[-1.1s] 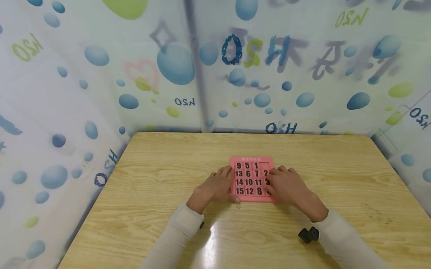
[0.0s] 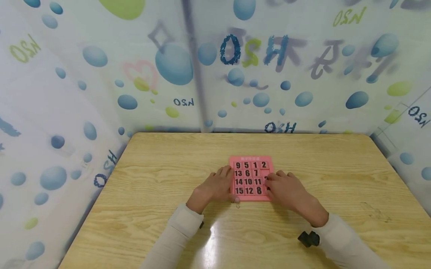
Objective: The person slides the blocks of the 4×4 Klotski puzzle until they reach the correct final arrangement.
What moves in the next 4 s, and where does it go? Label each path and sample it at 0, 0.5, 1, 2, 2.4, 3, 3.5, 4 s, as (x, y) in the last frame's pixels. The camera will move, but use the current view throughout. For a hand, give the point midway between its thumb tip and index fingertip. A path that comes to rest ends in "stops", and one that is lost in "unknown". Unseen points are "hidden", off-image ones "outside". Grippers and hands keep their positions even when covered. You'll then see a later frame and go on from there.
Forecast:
pink number 8 tile: (259, 191) (259, 191) (259, 191) (264, 191) (269, 191) hidden hidden hidden
right hand: (263, 189) (263, 185) (267, 198) (261, 201) (266, 199) (254, 199) (238, 199) (241, 194)

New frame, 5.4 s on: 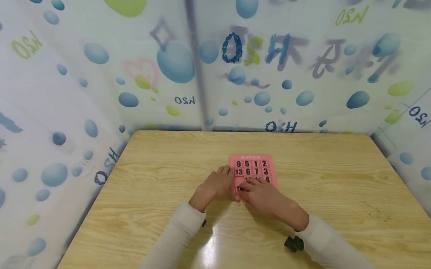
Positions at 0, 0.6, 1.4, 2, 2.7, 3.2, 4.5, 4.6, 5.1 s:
pink number 1 tile: (256, 164) (256, 164) (256, 164) (256, 163) (256, 163) (247, 163) stops
pink number 5 tile: (247, 164) (247, 164) (247, 164) (247, 163) (238, 164) stops
right hand: (236, 198) (235, 183) (234, 177) (242, 172) (250, 171) (244, 172) (262, 177) (262, 174) (265, 187)

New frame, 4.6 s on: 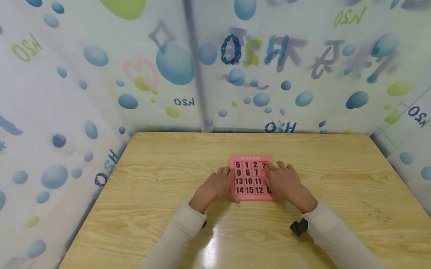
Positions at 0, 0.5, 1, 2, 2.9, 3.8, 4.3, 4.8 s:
pink number 8 tile: (269, 190) hidden hidden (268, 181) stops
pink number 14 tile: (240, 190) (240, 190) (240, 190) (240, 190) (240, 190) (239, 190) (249, 191) hidden
pink number 15 tile: (249, 190) (249, 190) (249, 190) (249, 190) (249, 190) (255, 190) (259, 190) (259, 190)
right hand: (262, 175) (264, 187) (262, 181) (262, 191) (248, 200) (241, 199) (247, 200) (238, 193)

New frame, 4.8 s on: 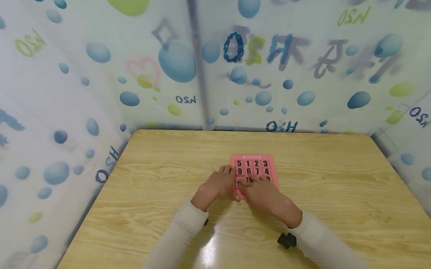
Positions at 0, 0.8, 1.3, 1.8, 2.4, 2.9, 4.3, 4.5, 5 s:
pink number 9 tile: (240, 171) (240, 175) (240, 180) stops
right hand: (239, 191) (237, 184) (235, 177) (238, 179) (238, 173) (254, 172) (264, 180) (264, 181) (265, 176)

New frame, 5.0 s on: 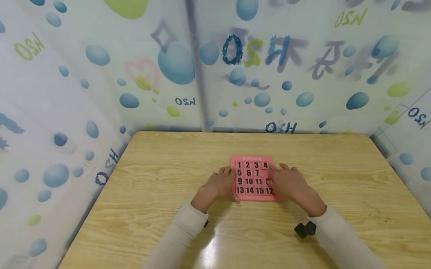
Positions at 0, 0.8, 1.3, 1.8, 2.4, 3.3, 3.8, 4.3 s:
right hand: (264, 177) (265, 183) (266, 200) (266, 190) (265, 201) (261, 203) (258, 202) (260, 197)

